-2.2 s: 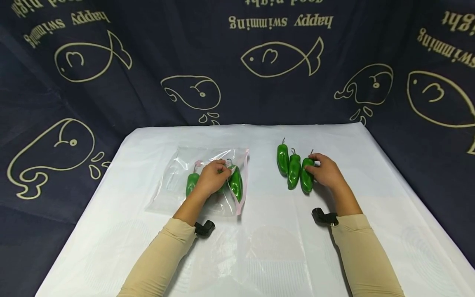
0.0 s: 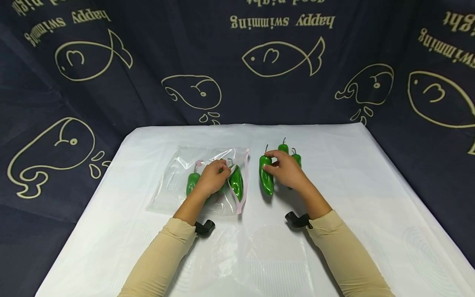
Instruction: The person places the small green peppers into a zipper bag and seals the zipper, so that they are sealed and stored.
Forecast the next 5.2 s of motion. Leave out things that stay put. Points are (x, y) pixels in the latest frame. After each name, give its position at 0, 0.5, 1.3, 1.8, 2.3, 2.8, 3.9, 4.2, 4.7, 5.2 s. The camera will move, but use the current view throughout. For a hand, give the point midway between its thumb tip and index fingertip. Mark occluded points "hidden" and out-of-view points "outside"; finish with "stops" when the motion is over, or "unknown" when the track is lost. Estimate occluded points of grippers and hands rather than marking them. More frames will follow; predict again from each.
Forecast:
small green pepper: (266, 175) (255, 179) (245, 185) (241, 185) (240, 183) (238, 184) (233, 185) (230, 188) (230, 192) (230, 192)
small green pepper: (192, 184) (192, 184) (192, 184) (192, 184) (192, 184) (192, 184) (186, 189) (182, 189) (178, 190) (178, 190)
small green pepper: hidden hidden hidden hidden hidden hidden (199, 178) (196, 180) (192, 185) (192, 185)
small green pepper: (236, 182) (236, 182) (236, 182) (230, 188) (228, 188) (226, 189) (221, 193) (219, 194) hidden hidden
right hand: (265, 161) (253, 165) (243, 172) (241, 172) (241, 172) (239, 173) (237, 174) (236, 176) (240, 173) (266, 160)

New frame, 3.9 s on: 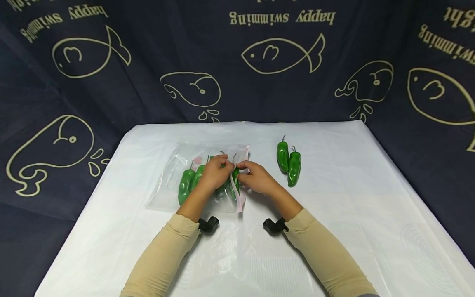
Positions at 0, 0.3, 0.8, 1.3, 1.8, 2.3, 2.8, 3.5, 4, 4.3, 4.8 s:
small green pepper: (199, 176) (196, 178) (191, 183) stops
right hand: (237, 172) (235, 174) (240, 171) (266, 157) (290, 154) (298, 154) stops

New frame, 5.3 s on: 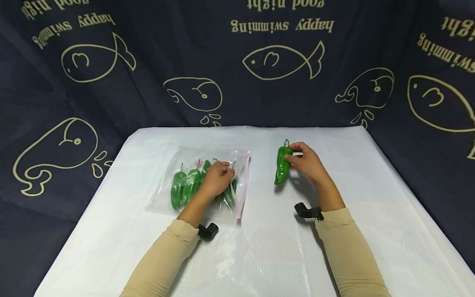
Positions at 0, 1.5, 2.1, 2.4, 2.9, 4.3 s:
small green pepper: (283, 165) (244, 183) (241, 185) (239, 185) (238, 184) (230, 190)
small green pepper: (205, 171) (205, 171) (205, 171) (205, 171) (205, 171) (195, 176)
right hand: (288, 152) (248, 170) (244, 172) (243, 174) (243, 178) (236, 183)

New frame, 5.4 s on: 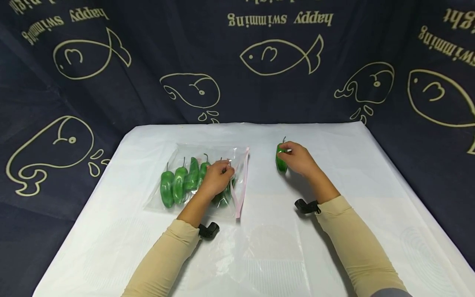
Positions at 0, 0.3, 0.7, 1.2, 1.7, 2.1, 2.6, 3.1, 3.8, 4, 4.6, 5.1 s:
small green pepper: (281, 158) (281, 158) (282, 159) (281, 159) (281, 158) (282, 159) (281, 159) (275, 162) (257, 166) (251, 170) (242, 180) (237, 180)
left hand: (231, 173) (232, 173) (230, 170) (227, 165) stops
right hand: (280, 150) (286, 148) (287, 147) (287, 147) (285, 147) (284, 146) (282, 148) (276, 149) (257, 154) (251, 157) (240, 168) (236, 168)

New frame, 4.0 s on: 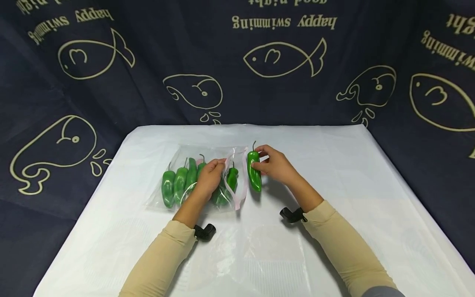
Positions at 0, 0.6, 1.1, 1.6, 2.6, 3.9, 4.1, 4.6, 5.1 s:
small green pepper: (254, 171) (244, 181) (239, 182) (235, 181) (238, 181) (236, 182) stops
right hand: (253, 158) (242, 169) (238, 170) (235, 170) (236, 171) (237, 173) (236, 174) (242, 175) (244, 177)

